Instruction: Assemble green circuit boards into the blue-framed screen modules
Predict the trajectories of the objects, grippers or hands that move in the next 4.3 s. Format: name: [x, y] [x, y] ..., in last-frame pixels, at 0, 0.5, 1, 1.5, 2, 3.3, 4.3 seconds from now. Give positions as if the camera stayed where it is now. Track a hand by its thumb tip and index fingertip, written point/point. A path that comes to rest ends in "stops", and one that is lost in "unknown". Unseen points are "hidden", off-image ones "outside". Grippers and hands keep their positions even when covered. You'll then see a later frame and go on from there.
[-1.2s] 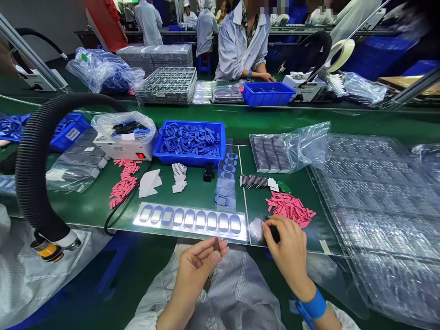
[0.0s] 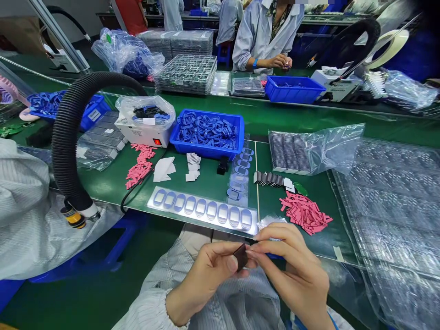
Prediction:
dark glass LCD screen: [240, 256] [241, 256] [244, 255] [225, 231] [234, 235] [263, 209] [246, 223]
left hand: [238, 260]/[250, 248] [245, 260]/[253, 247] [246, 262]/[256, 249] [228, 230]/[234, 225] [238, 241]/[223, 203] [211, 131]/[208, 130] [225, 212]/[237, 205]
right hand: [253, 249]/[254, 255] [252, 246]/[250, 251] [253, 246]/[251, 253] [274, 246]/[272, 248] [270, 233]/[265, 227] [264, 214]/[262, 207] [255, 234]/[256, 215]

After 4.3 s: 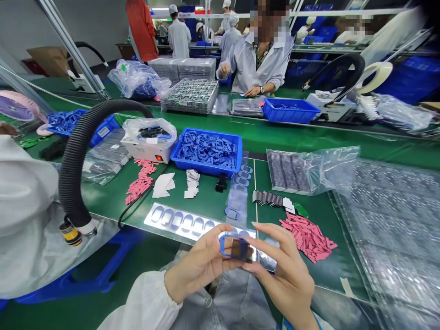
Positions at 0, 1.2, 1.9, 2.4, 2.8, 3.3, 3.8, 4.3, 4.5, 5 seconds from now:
dark glass LCD screen: [241, 249] [216, 242] [202, 251] [214, 259] [251, 278] [232, 285] [237, 295] [224, 275] [217, 268] hidden
blue plastic frame: [232, 247] [216, 242] [202, 252] [214, 260] [251, 279] [232, 286] [237, 297] [224, 276] [217, 269] hidden
white backlight panel: [287, 203] [287, 203] [286, 200] [298, 195] [253, 239] [241, 253] [246, 265] [235, 262] [231, 256] [195, 267]
left hand: [219, 237]/[233, 229] [211, 243]/[221, 231] [195, 250]/[206, 239] [208, 260]/[220, 246] [249, 285]/[261, 264] [224, 283]/[246, 276] [229, 287]/[248, 287] [216, 262]/[231, 266] [208, 255]/[225, 261] unknown
right hand: [250, 262]/[250, 242] [248, 242]/[246, 226] [289, 207]/[285, 200] [301, 202]/[302, 194] [257, 243]/[256, 232] [247, 264]/[251, 238] [243, 276]/[239, 253] [281, 260]/[276, 255] [272, 266]/[265, 257] [200, 262]/[186, 258]

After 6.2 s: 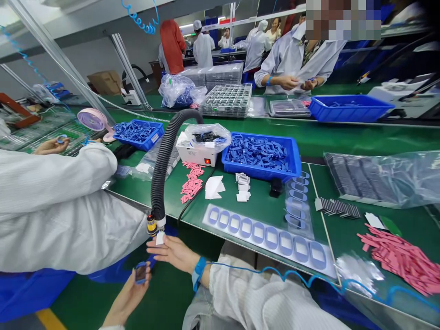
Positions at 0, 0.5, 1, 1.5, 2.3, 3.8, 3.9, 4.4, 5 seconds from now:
dark glass LCD screen: [140, 273] [183, 248] [297, 278] [331, 282] hidden hidden hidden hidden hidden
blue plastic frame: [140, 273] [183, 248] [299, 280] [332, 283] [329, 281] [333, 277] [342, 280] [347, 285] [344, 283]
white backlight panel: [160, 238] [219, 264] [339, 272] [373, 288] [332, 280] [331, 273] [340, 276] [344, 280] [341, 278]
pink rubber connector strip: hidden hidden hidden hidden hidden [400, 290] [382, 293] [379, 295] [364, 295]
left hand: [146, 268]/[146, 262] [184, 244]/[187, 238] [284, 274]/[291, 258] [320, 284]/[317, 258] [332, 291]/[321, 262] [319, 264]/[323, 256] [328, 267]/[333, 259] [335, 272]/[340, 264] [330, 270]/[336, 263]
right hand: [164, 236]/[156, 240] [221, 268]/[213, 260] [354, 276]/[318, 265] [399, 299]/[353, 277] [350, 304]/[342, 290] [421, 279]/[404, 281] [410, 289]/[391, 292] [398, 289]/[384, 293] [381, 289]/[375, 285]

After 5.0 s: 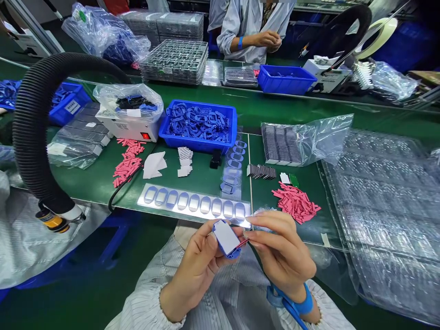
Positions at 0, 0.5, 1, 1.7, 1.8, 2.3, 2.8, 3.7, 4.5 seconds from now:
dark glass LCD screen: hidden hidden hidden hidden hidden hidden hidden [190, 227] [224, 191]
blue plastic frame: [227, 240] [226, 239] [227, 241] [224, 239] [222, 240] [220, 238] [220, 231] [190, 227] [224, 191]
left hand: [217, 233]/[227, 224] [216, 232]/[227, 224] [220, 235]/[228, 224] [216, 244]/[216, 224] [215, 247]/[213, 226] [214, 247]/[212, 221] [219, 246]/[229, 234] [186, 224]/[193, 214] [220, 187]/[225, 182]
right hand: [253, 237]/[247, 236] [250, 244]/[238, 241] [250, 257]/[237, 251] [232, 253]/[235, 227] [231, 255]/[234, 228] [230, 250]/[227, 226] [226, 239]/[223, 224] [229, 215]/[224, 205] [245, 216]/[242, 204]

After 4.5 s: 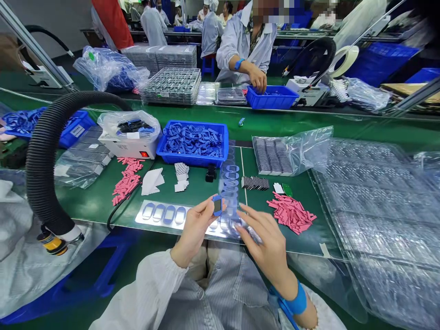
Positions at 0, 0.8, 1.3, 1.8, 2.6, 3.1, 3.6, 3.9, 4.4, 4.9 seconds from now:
dark glass LCD screen: [218, 205] hidden hidden [42, 309] [66, 289] [123, 263] [174, 255] [193, 247] hidden hidden
blue plastic frame: [218, 205] [220, 217] [104, 315] [42, 309] [66, 289] [123, 263] [174, 256] [193, 248] [193, 246] [189, 254]
blue oval faceplate: [232, 214] [226, 206] [175, 258] [84, 262] [89, 266] [151, 256] [213, 254] [237, 252] [200, 253] [191, 259]
left hand: [213, 201]/[219, 196] [220, 219]/[223, 211] [99, 309]/[120, 308] [46, 303]/[40, 296] [71, 285]/[75, 269] [117, 259]/[125, 251] [162, 247]/[183, 243] [182, 241]/[200, 237] [186, 251]/[194, 232] [188, 264]/[189, 246]
right hand: [239, 229]/[235, 217] [232, 210]/[231, 201] [181, 260]/[167, 251] [89, 255]/[82, 257] [93, 260]/[87, 265] [156, 252]/[146, 252] [224, 244]/[200, 250] [251, 247]/[221, 245] [203, 264]/[205, 239] [196, 269]/[196, 241]

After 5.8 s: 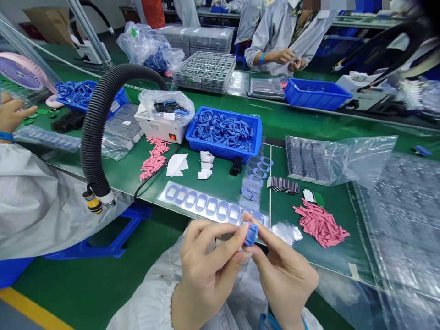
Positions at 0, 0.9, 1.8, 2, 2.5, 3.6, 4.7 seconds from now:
blue plastic frame: [250, 235] [252, 252] [248, 247] [245, 247] [242, 251] [239, 239] [245, 240]
blue oval faceplate: [252, 237] [252, 257] [249, 252] [246, 251] [242, 254] [239, 242] hidden
left hand: [239, 249]/[251, 228] [245, 258]/[252, 244] [234, 244]/[247, 248] [237, 247]/[245, 249] [242, 258]/[242, 252] [236, 240]/[237, 236] [245, 265]/[222, 212]
right hand: [245, 242]/[254, 220] [257, 252]/[251, 245] [236, 249]/[253, 231] [246, 245]/[248, 236] [250, 254]/[247, 249] [239, 242]/[245, 235] [251, 241]/[251, 229]

